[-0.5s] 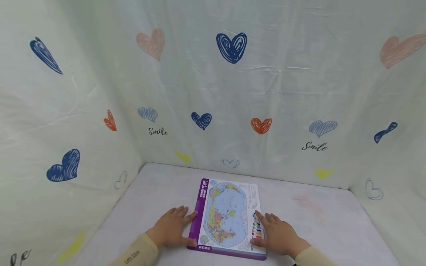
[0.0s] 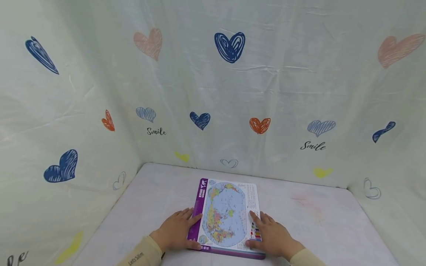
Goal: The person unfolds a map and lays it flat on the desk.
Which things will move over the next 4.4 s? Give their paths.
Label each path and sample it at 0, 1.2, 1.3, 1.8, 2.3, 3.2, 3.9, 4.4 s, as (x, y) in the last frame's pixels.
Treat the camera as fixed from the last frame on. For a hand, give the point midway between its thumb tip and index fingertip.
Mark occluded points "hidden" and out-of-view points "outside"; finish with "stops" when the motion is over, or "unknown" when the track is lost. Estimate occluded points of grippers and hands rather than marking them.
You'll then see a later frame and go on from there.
folding world map: (227, 217) (228, 214) (228, 215) (229, 214) (231, 211) (236, 207) (238, 207) (242, 211)
right hand: (247, 231) (253, 228) (254, 229) (256, 227) (263, 223) (288, 218) (308, 223) (322, 230)

